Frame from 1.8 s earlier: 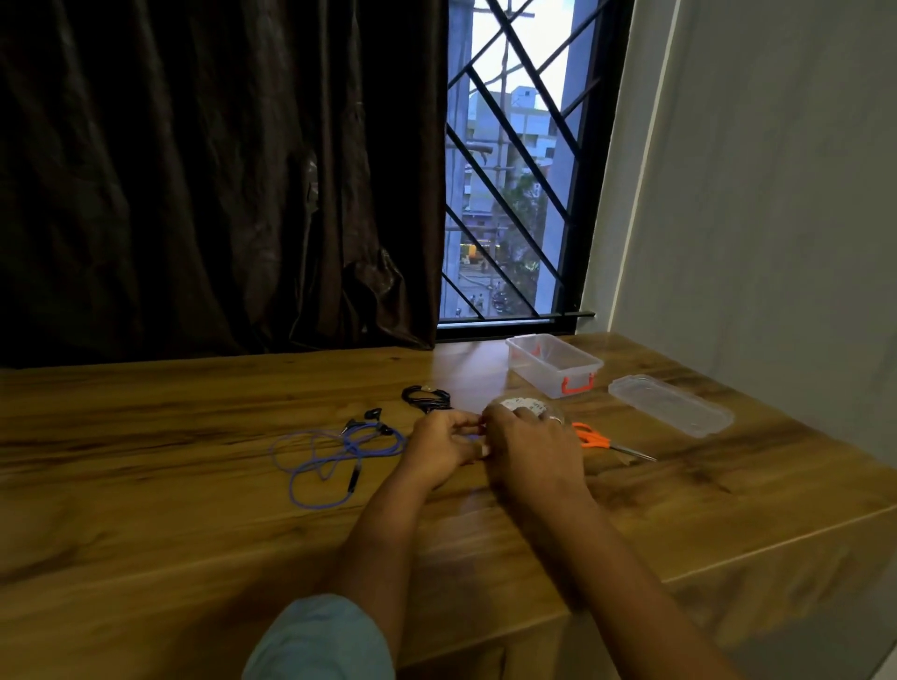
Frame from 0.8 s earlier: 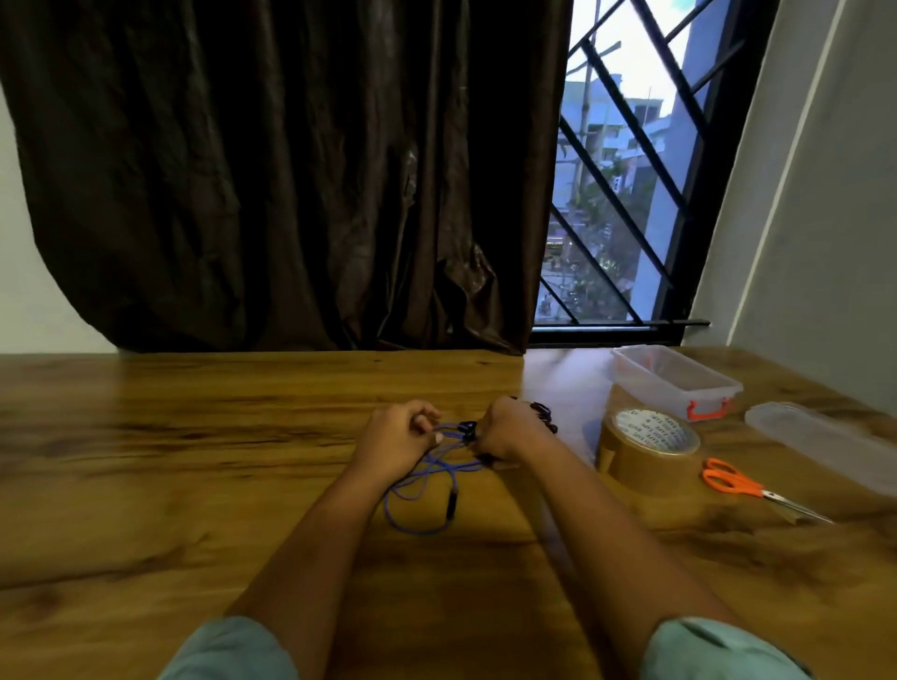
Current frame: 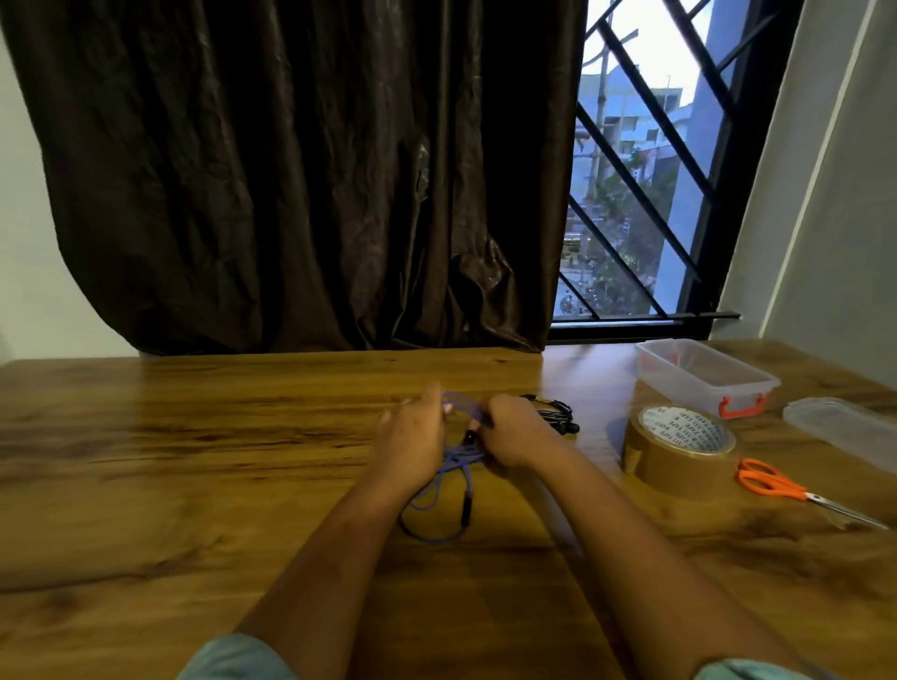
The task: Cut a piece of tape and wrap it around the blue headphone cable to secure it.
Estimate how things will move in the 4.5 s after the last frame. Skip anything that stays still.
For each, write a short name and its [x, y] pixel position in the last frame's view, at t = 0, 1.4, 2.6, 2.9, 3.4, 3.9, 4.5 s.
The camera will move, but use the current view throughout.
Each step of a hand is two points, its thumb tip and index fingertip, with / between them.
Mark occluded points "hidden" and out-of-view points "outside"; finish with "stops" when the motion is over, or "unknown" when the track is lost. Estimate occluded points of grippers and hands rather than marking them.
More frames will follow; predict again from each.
blue earphones with cable: [453, 460] [431, 404] [443, 364] [427, 358] [405, 393] [392, 438] [438, 416]
left hand: [445, 398]/[441, 399] [393, 346]/[397, 331] [348, 361]/[355, 340] [363, 359]/[381, 338] [370, 375]/[375, 382] [364, 352]/[380, 372] [408, 360]/[419, 384]
right hand: [481, 426]/[481, 436] [441, 410]/[443, 408] [593, 330]/[573, 327] [620, 312]/[535, 304] [530, 325]/[494, 336] [478, 441]/[460, 372] [460, 376]/[445, 390]

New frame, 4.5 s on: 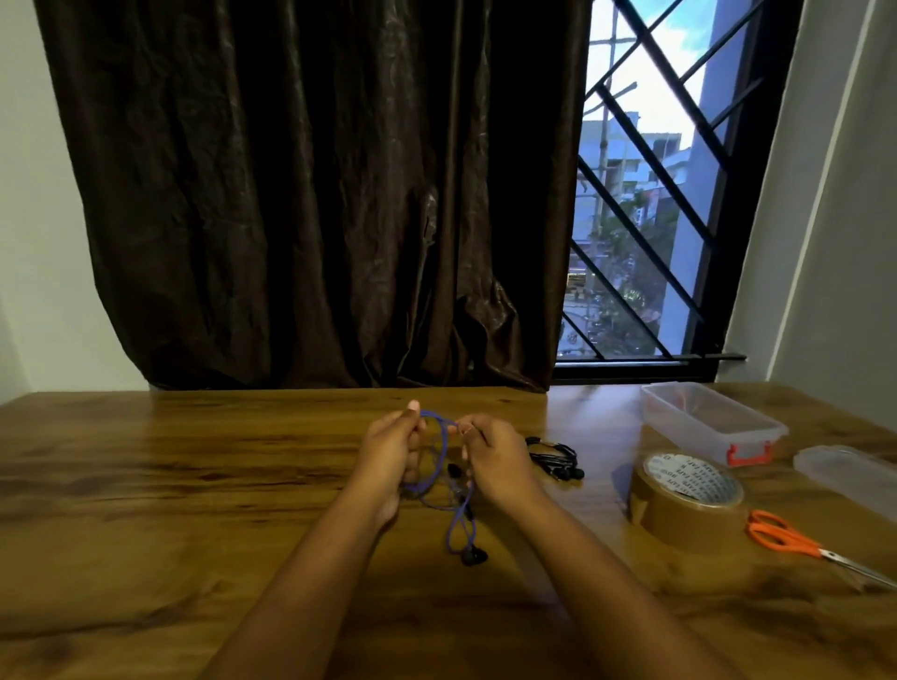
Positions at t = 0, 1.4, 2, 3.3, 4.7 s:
blue earphones with cable: [442, 465] [462, 454] [376, 381] [380, 425] [453, 495]
left hand: [414, 402]/[424, 427] [459, 430]/[486, 418] [381, 384]/[376, 354] [373, 387]/[371, 373] [458, 444]/[467, 459]
right hand: [465, 419]/[450, 433] [485, 406]/[480, 424] [404, 473]/[411, 492] [414, 475]/[413, 481] [451, 438]/[439, 433]

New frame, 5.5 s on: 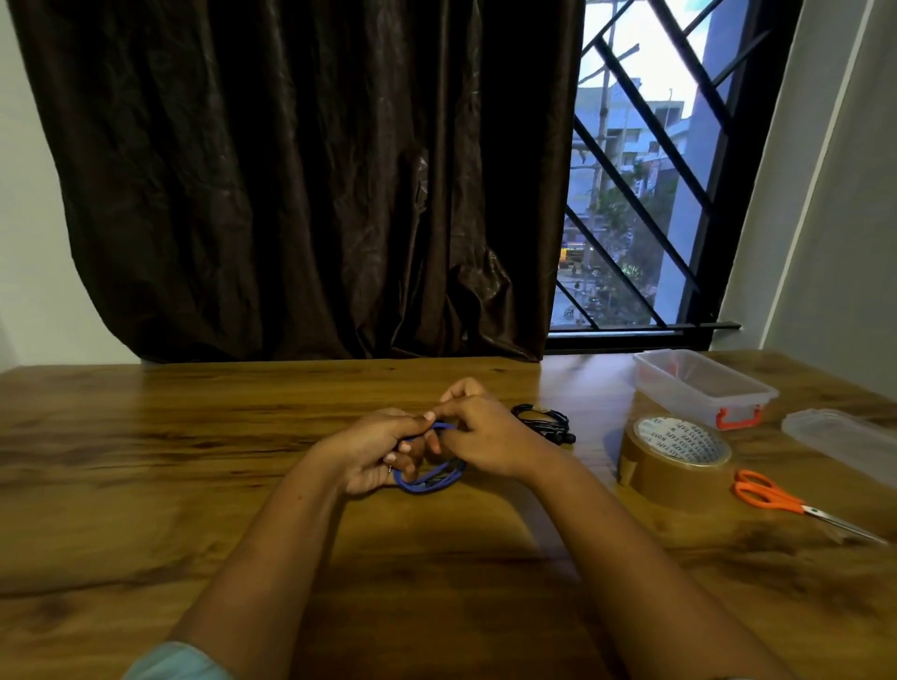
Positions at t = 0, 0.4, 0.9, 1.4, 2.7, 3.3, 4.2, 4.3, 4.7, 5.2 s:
blue earphones with cable: [429, 463] [432, 464] [437, 453] [450, 446] [565, 435] [558, 422] [551, 434] [552, 433] [555, 445] [552, 448]
orange-handled scissors: [795, 505] [795, 505] [795, 505] [795, 505] [795, 505] [795, 505] [752, 486] [747, 484] [745, 502] [741, 529]
roll of brown tape: [674, 460] [674, 460] [674, 460] [674, 460] [660, 448] [641, 441] [642, 462] stops
left hand: [432, 413]/[437, 444] [450, 411]/[429, 448] [443, 392]/[452, 421] [443, 403]/[454, 424] [611, 462]/[559, 425] [595, 451]/[564, 431] [586, 473]/[553, 424] [586, 476]/[553, 419] [586, 480]/[562, 440] [585, 473]/[552, 441]
right hand: [435, 431]/[428, 434] [452, 428]/[445, 453] [433, 441]/[430, 437] [456, 392]/[452, 388] [628, 468]/[618, 429] [618, 460]/[609, 424] [754, 485]/[761, 479] [741, 491]/[746, 494] [755, 519]/[753, 519] [775, 534]/[765, 515]

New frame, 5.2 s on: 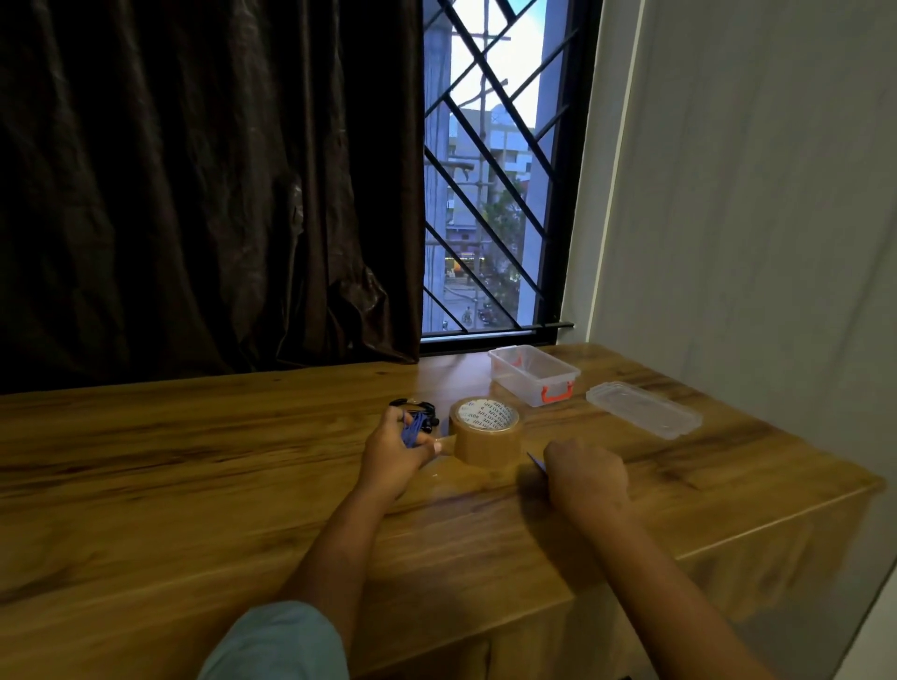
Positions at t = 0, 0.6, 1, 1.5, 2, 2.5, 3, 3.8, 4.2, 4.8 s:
blue earphones with cable: [415, 428] [414, 427] [417, 429] [416, 428] [415, 427] [411, 427] [393, 423] [392, 420] [352, 406] [322, 424]
orange-handled scissors: [541, 465] [490, 445] [491, 438] [472, 414] [457, 420] [461, 418] [523, 384] [533, 418] [538, 433] [538, 433]
small piece of brown tape: hidden hidden hidden hidden hidden hidden [418, 428] [428, 417] [377, 388] [344, 392]
left hand: [440, 444]/[415, 423] [440, 447]/[415, 421] [439, 445]/[417, 427] [439, 445]/[418, 424] [440, 444]/[420, 423] [429, 439]/[412, 423] [412, 420]/[394, 414] [417, 415]/[397, 412] [366, 389]/[364, 399] [331, 390]/[325, 402]
right hand: [558, 465]/[556, 454] [494, 450]/[488, 450] [510, 441]/[496, 413] [488, 398]/[462, 380] [460, 396]/[451, 392] [464, 392]/[467, 399] [520, 387]/[526, 370] [484, 428]/[477, 416] [387, 367]/[377, 393] [349, 373]/[336, 389]

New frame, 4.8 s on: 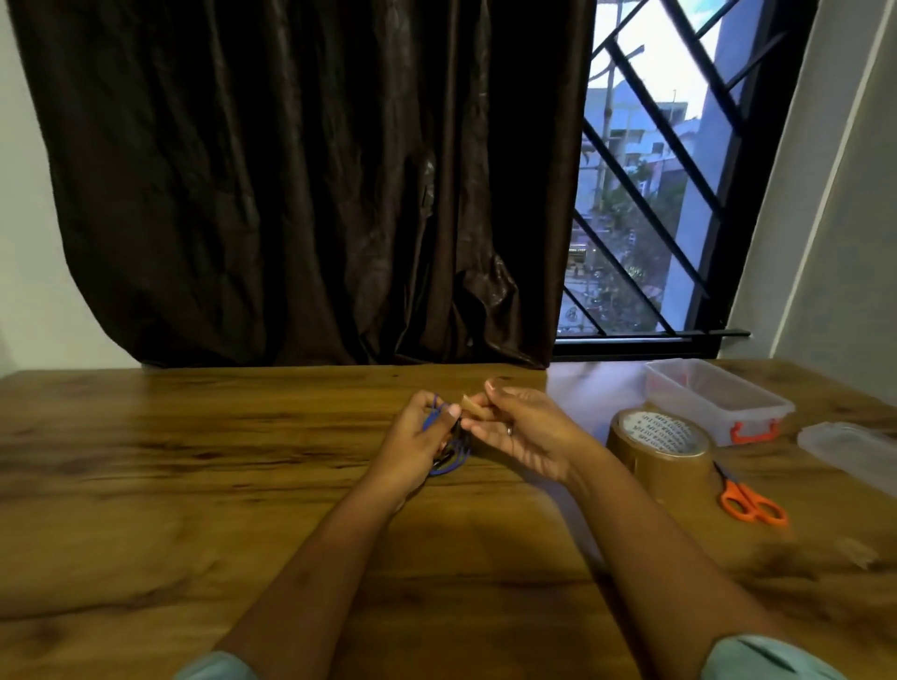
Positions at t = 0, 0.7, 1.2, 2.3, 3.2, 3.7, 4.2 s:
blue earphones with cable: [447, 442] [449, 441] [462, 449] [467, 466] [464, 455] [463, 464] [464, 463]
small piece of brown tape: [475, 407] [505, 388] [473, 386] [473, 415] [478, 400] [460, 417] [466, 421]
left hand: [459, 402]/[452, 415] [446, 406]/[443, 415] [448, 391]/[461, 407] [462, 416]/[463, 414] [444, 419]/[450, 431] [448, 423]/[466, 436] [464, 411]/[474, 429]
right hand: [481, 383]/[466, 402] [506, 398]/[515, 392] [447, 431]/[451, 407] [457, 442]/[462, 441] [480, 399]/[464, 390] [464, 425]/[456, 399] [462, 422]/[456, 397]

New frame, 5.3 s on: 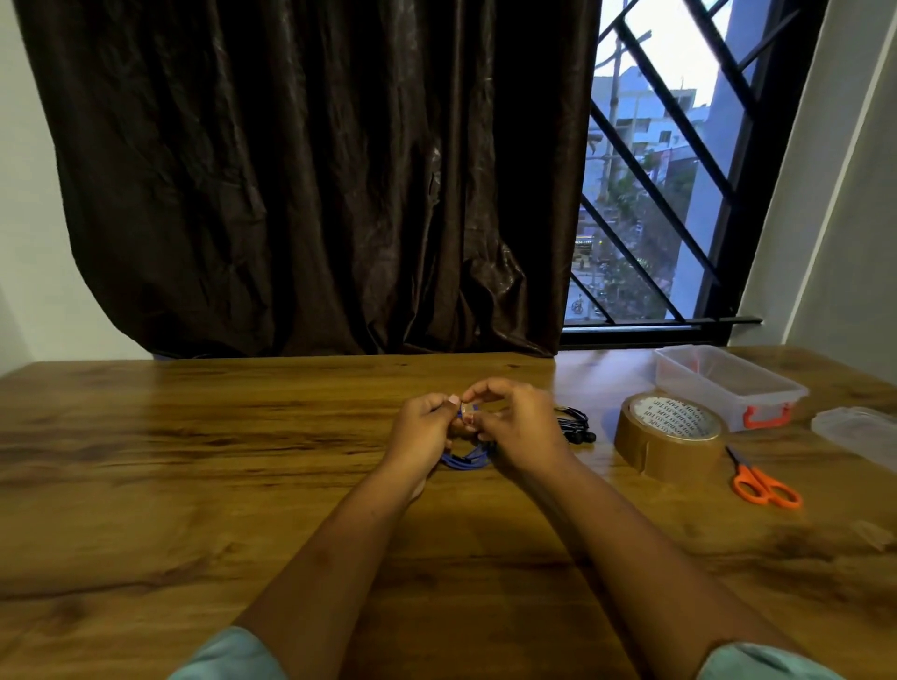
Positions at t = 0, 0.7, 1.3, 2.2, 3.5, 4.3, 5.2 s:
blue earphones with cable: [467, 447] [464, 442] [464, 435] [467, 442] [471, 426] stops
small piece of brown tape: [469, 411] [464, 409] [471, 407] [474, 409] [465, 392] [463, 396] [470, 399]
left hand: [454, 395]/[473, 413] [455, 392]/[468, 411] [467, 400]/[466, 410] [468, 407]/[471, 411] [466, 396]/[473, 385] [464, 394]/[467, 389] [472, 398]/[472, 397]
right hand: [468, 413]/[457, 399] [463, 412]/[453, 398] [481, 410]/[467, 415] [468, 423]/[468, 403] [468, 397]/[472, 388] [473, 400]/[470, 386] [482, 397]/[475, 391]

